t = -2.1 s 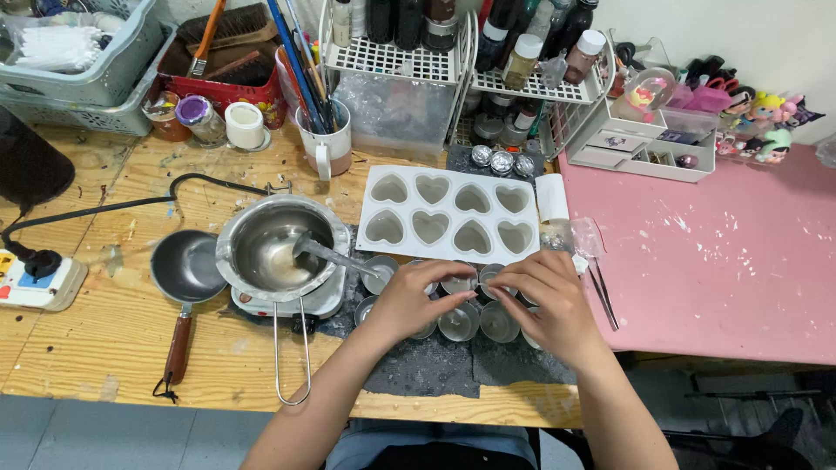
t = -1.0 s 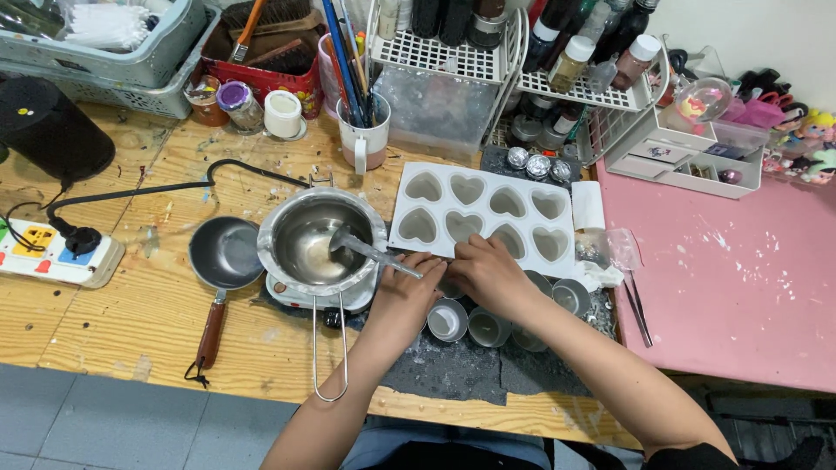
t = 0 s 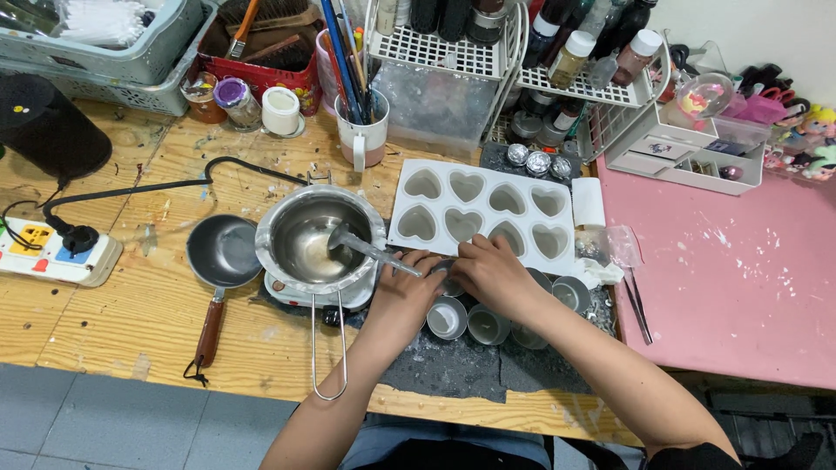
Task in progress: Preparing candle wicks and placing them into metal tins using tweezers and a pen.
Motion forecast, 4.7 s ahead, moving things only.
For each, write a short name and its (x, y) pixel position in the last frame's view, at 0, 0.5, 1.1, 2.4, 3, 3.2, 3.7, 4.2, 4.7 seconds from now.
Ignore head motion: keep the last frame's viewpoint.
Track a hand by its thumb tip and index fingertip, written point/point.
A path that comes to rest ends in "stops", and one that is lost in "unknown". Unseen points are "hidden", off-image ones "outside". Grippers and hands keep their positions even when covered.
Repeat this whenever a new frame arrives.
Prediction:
short candle wick with metal tab: hidden hidden hidden hidden (517, 330) (488, 342) (471, 347) (468, 353) (465, 346)
left hand: (439, 296)/(442, 276) (439, 296)/(442, 278) (441, 295)/(444, 277) (440, 295)/(448, 273) (510, 359)/(514, 326) (482, 342)/(486, 337) (467, 353)/(468, 349) (467, 364)/(462, 354) (458, 355)/(460, 341)
right hand: (458, 284)/(458, 276) (458, 284)/(458, 276) (459, 284)/(457, 276) (613, 315)/(616, 310) (536, 343)/(533, 333) (502, 353)/(499, 348) (479, 361)/(479, 360) (478, 366)/(471, 343) (475, 357)/(473, 340)

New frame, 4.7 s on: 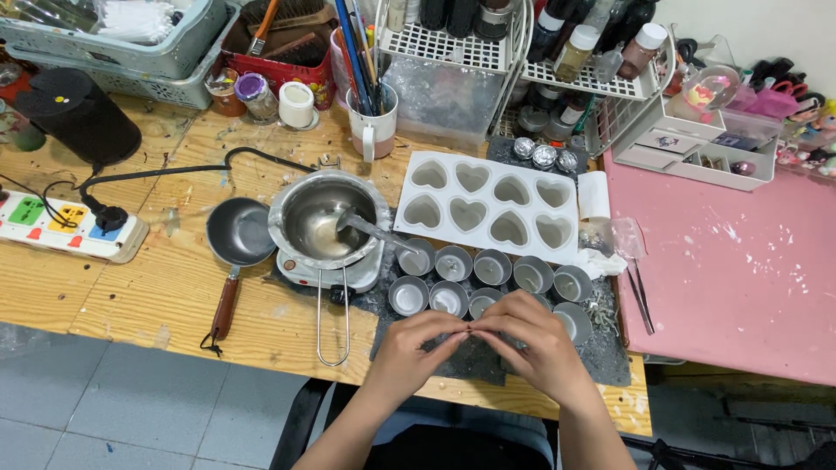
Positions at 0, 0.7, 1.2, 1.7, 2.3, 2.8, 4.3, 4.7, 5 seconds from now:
short candle wick with metal tab: (469, 329) (463, 321) (464, 321) (461, 317) (456, 312) (449, 300) stops
left hand: (463, 339)/(464, 325) (457, 329)/(460, 313) (458, 331)/(461, 318) (458, 331)/(460, 310) (454, 325)/(450, 297) stops
right hand: (479, 340)/(477, 323) (475, 328)/(473, 315) (475, 328)/(475, 316) (477, 324)/(474, 310) (472, 322)/(470, 308) (459, 310)/(456, 301) (460, 307)/(455, 298) (460, 308)/(456, 298) (474, 294)/(471, 282)

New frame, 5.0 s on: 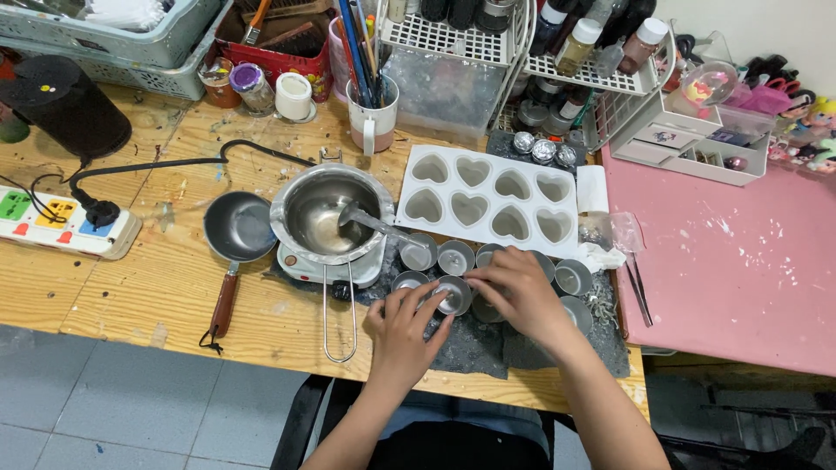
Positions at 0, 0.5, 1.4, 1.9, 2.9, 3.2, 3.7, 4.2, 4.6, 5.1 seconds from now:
dark metal tweezers: (639, 290) (639, 290) (639, 290) (636, 288) (558, 265) (561, 265) (566, 258) (557, 268) stops
left hand: (448, 321)/(443, 293) (448, 324)/(445, 297) (526, 299)/(535, 281) (525, 280)/(537, 259) (520, 278)/(531, 257) stops
right hand: (472, 287)/(469, 276) (623, 302)/(622, 288) (623, 316)/(624, 302) (635, 297)/(645, 300) (547, 266)/(557, 265) (551, 265)/(560, 256) (560, 254)/(570, 246) (551, 270)/(556, 257) stops

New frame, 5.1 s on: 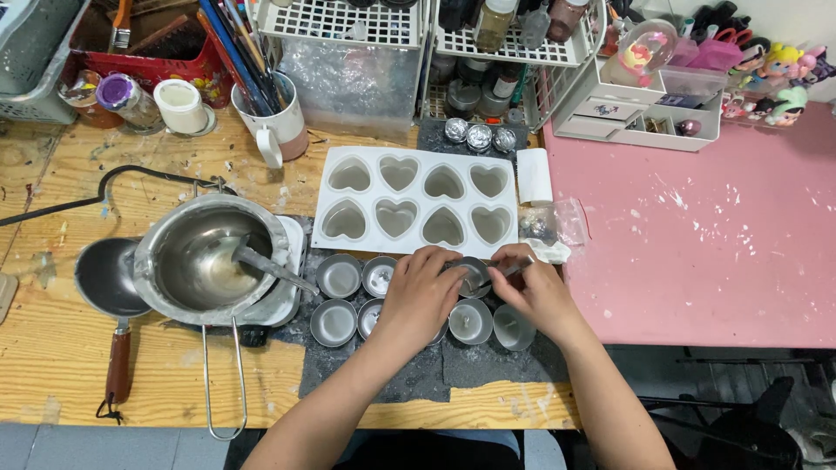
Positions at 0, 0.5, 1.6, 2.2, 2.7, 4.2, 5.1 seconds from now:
dark metal tweezers: (502, 274) (502, 271) (511, 253) (510, 252) (512, 276) (509, 265) (507, 267)
left hand: (458, 289)/(464, 270) (459, 289)/(464, 270) (459, 290)/(467, 271) (455, 285)/(462, 269) (454, 284)/(458, 268) (458, 292)/(459, 263) (486, 299)/(470, 247)
right hand: (491, 276)/(497, 257) (491, 270)/(496, 255) (501, 249)/(506, 237) (501, 246)/(511, 240) (505, 279)/(511, 272) (501, 263)/(509, 252) (498, 261)/(506, 252)

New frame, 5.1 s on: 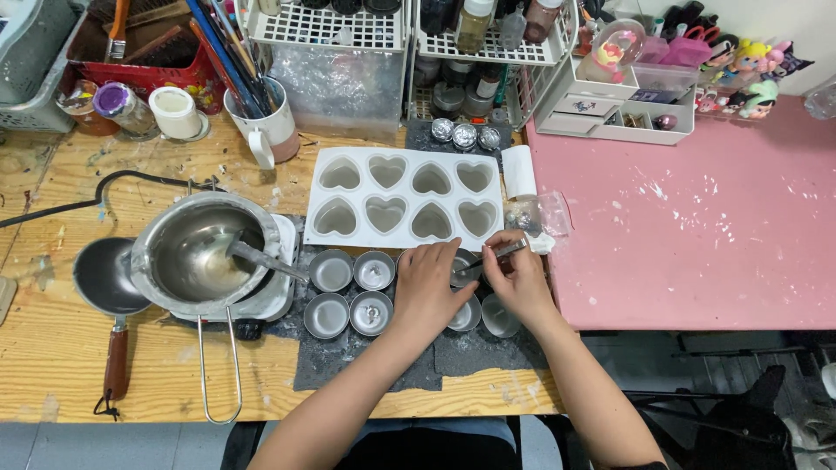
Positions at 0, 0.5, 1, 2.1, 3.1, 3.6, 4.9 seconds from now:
dark metal tweezers: (492, 257) (518, 248) (534, 243) (582, 283) (599, 292) (574, 280) (580, 276)
crumpled white tissue: (541, 243) (541, 243) (541, 243) (541, 243) (555, 245) (548, 259) (525, 243)
left hand: (474, 289)/(456, 239) (473, 289)/(456, 241) (472, 289)/(458, 243) (467, 288)/(458, 251) (536, 242)/(533, 236) (532, 242)/(534, 237) (482, 261)/(489, 220)
right hand: (484, 252)/(491, 243) (502, 243)/(511, 234) (520, 237)/(530, 229) (579, 284)/(585, 278) (598, 287)/(600, 287) (563, 276)/(569, 271) (582, 270)/(577, 270)

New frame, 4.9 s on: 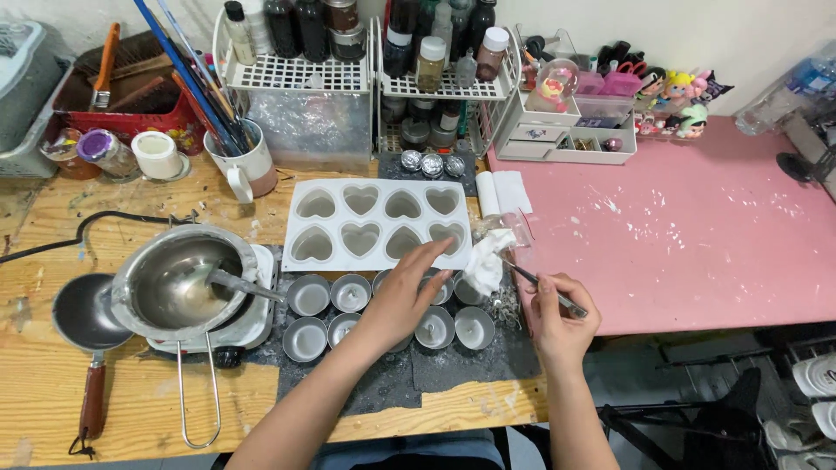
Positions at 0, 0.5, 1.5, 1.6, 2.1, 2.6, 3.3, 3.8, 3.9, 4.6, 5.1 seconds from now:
dark metal tweezers: (543, 287) (489, 297) (517, 287) (511, 294) (472, 290) (454, 303) (443, 319) (516, 289) (493, 316) (534, 247) (501, 251)
crumpled white tissue: (489, 258) (442, 298) (403, 262) (412, 264) (444, 288) (427, 287) (367, 246) (439, 282) (446, 289) (512, 248) hidden
left hand: (447, 276)/(451, 238) (429, 295)/(438, 279) (389, 276)/(398, 270) (405, 273)/(418, 272) (442, 304)/(461, 279) (434, 294)/(447, 289) (368, 251)/(385, 242) (436, 291)/(434, 287) (442, 298)/(440, 297) (434, 287)/(433, 273) (425, 300)/(427, 273)
right hand: (544, 281)/(540, 282) (486, 293)/(476, 291) (527, 291)/(524, 286) (516, 303)/(516, 292) (480, 301)/(479, 285) (461, 321)/(458, 309) (469, 324)/(453, 324) (488, 297)/(494, 304) (439, 314)/(486, 304) (512, 262)/(518, 256) (506, 265)/(513, 257)

